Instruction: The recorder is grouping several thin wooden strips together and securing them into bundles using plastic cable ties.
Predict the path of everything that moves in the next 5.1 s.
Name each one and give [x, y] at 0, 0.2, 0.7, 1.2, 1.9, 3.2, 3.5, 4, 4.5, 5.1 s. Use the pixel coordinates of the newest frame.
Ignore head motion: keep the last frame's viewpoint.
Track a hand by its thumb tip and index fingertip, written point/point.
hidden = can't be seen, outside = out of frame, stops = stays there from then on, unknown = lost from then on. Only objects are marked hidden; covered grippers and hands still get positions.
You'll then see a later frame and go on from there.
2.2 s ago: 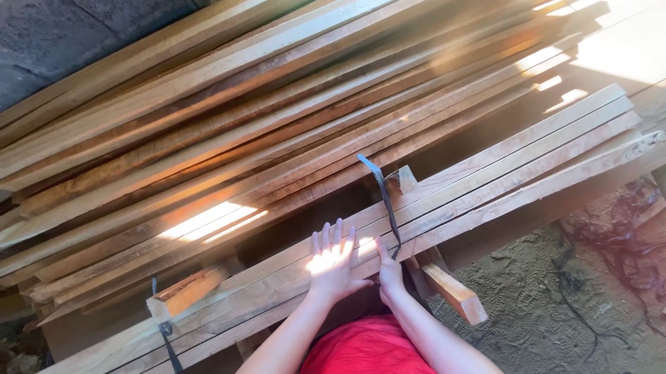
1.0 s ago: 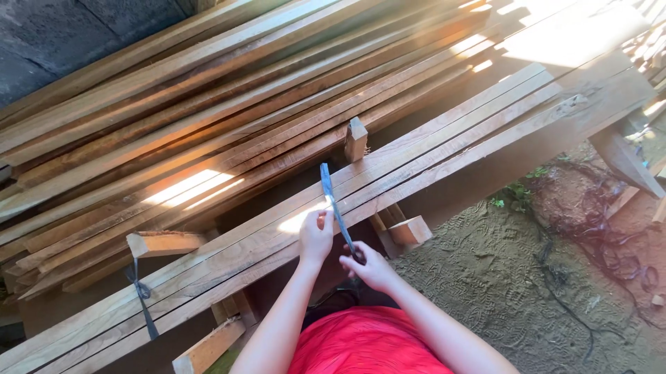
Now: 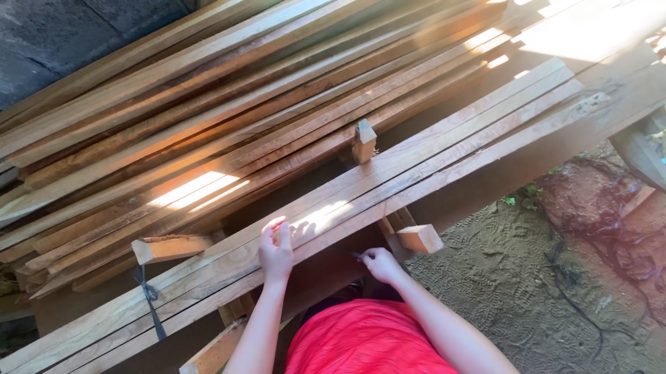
black plastic tie strip: [359, 257] [363, 248] [342, 210] [319, 169] [346, 204] [316, 181] stops
left hand: [286, 225]/[284, 220] [300, 204]/[297, 199] [319, 193]/[315, 201] [319, 157]/[320, 157] [313, 178]/[313, 175] [321, 182]/[326, 183] [323, 187]/[325, 188] [322, 183]/[324, 186] [321, 178]/[323, 184] [317, 184]/[321, 190]
right hand: [363, 257]/[361, 259] [357, 250]/[356, 247] [352, 250]/[348, 248] [352, 253]/[353, 251] [355, 177]/[330, 183] [326, 176]/[325, 183] [326, 192]/[334, 190] [329, 193]/[329, 190] [322, 200]/[324, 196] [321, 187]/[321, 186]

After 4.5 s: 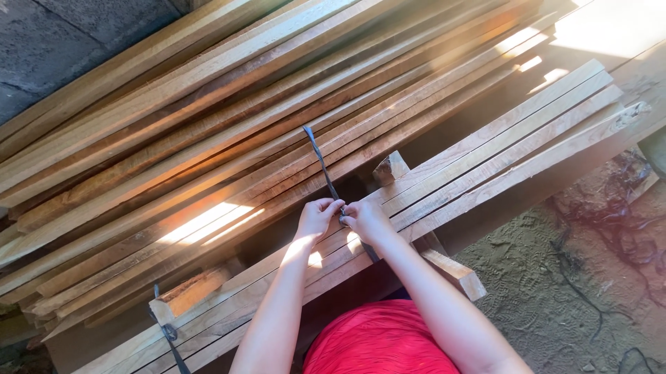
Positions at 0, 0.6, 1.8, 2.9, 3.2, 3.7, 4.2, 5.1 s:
right hand: [344, 226]/[346, 220] [344, 214]/[344, 213] [345, 222]/[347, 215] [355, 233]/[352, 225] [356, 232]/[351, 224] [361, 233]/[353, 225] [356, 231]/[353, 225] [356, 230]/[354, 224]

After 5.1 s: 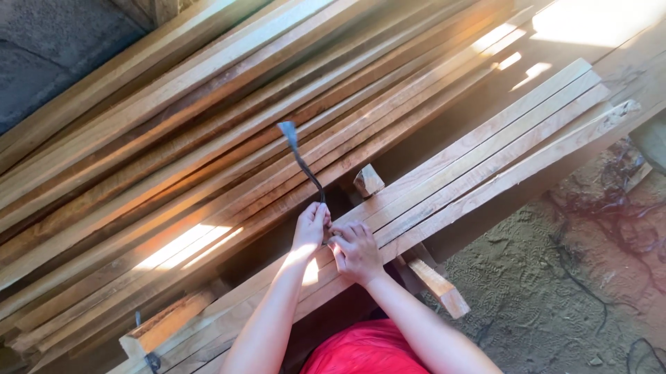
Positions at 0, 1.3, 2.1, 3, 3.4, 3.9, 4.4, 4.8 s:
left hand: [324, 205]/[328, 216] [331, 222]/[333, 220] [327, 209]/[334, 211] [313, 203]/[322, 207] [314, 215]/[317, 216] [325, 224]/[334, 216] [326, 226]/[330, 219] [331, 221]/[335, 221]
right hand: [334, 245]/[333, 239] [340, 248]/[335, 239] [333, 230]/[332, 234] [329, 218]/[323, 216] [329, 218]/[332, 224] [328, 220]/[329, 225] [330, 217]/[332, 224] [331, 231]/[336, 224]

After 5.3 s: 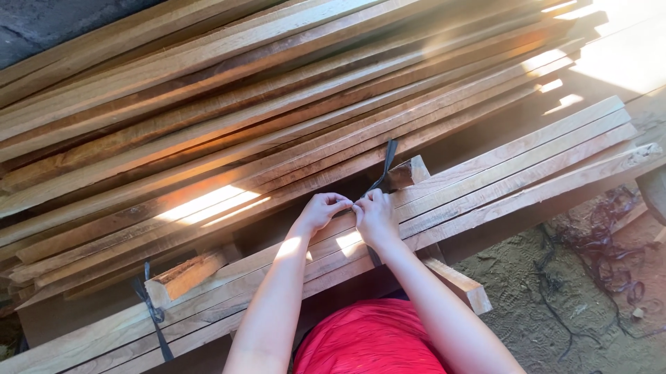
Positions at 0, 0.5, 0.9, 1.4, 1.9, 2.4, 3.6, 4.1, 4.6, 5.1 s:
left hand: [349, 203]/[351, 205] [347, 203]/[349, 204] [344, 199]/[345, 200] [355, 199]/[354, 205] [347, 190]/[352, 198] [345, 186]/[351, 190] [341, 189]/[348, 190] [338, 187]/[343, 193] [341, 197]/[343, 194] [344, 208]/[348, 204]
right hand: [353, 207]/[356, 206] [351, 208]/[357, 207] [357, 229]/[362, 230] [358, 234]/[367, 234] [356, 215]/[355, 217] [363, 209]/[360, 208] [373, 202]/[370, 210] [357, 217]/[357, 221] [347, 187]/[348, 192] [344, 180]/[349, 188]

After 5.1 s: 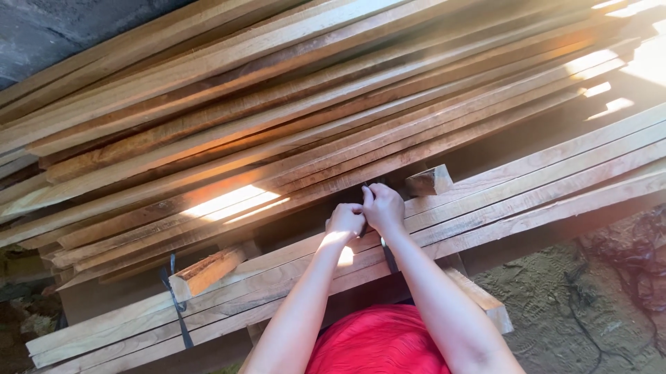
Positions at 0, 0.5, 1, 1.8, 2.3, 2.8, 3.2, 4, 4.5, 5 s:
bundle of thin wooden strips: [369, 244] [368, 252] [363, 255] [361, 255] [366, 257] [366, 258] [363, 253] [363, 253] [363, 253] [360, 260]
left hand: [363, 216]/[368, 211] [364, 257]/[344, 230] [332, 240]/[318, 236] [402, 217]/[377, 212] [409, 223]/[378, 223] [407, 225]/[377, 211] [343, 257]/[317, 235] [326, 265]/[307, 243] outside [186, 355]/[212, 328]
right hand: [365, 188]/[370, 196] [365, 235]/[380, 207] [363, 220]/[380, 213] [409, 255]/[403, 268] [424, 244]/[420, 237] [420, 247]/[408, 243] [386, 268]/[387, 277] [322, 255]/[321, 236] [224, 320]/[211, 286] [176, 317]/[217, 293]

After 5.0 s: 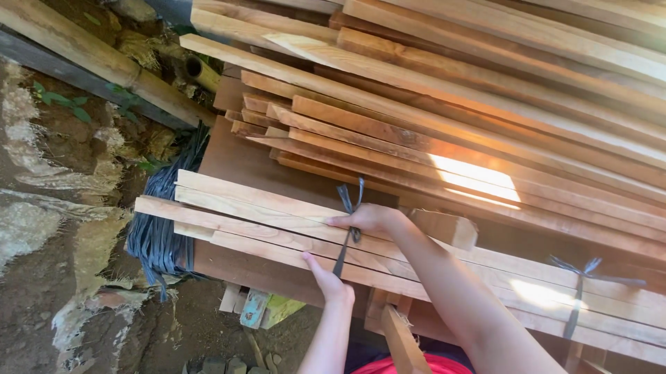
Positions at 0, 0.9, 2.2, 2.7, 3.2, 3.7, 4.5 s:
bundle of thin wooden strips: [526, 296] [529, 298] [504, 325] [562, 358] [543, 347] stops
black plastic tie strip: [580, 280] [580, 280] [580, 280] outside outside stops
left hand: [302, 257]/[316, 248] [300, 282]/[313, 284] [416, 295]/[422, 289] [569, 345]/[565, 349] [640, 360]/[593, 343] [638, 356]/[609, 343] [494, 343]/[515, 314]
right hand: [331, 222]/[352, 224] [411, 262]/[413, 256] [465, 344]/[498, 301] outside outside/[577, 350] [618, 373]/[569, 349] [523, 366]/[532, 327]

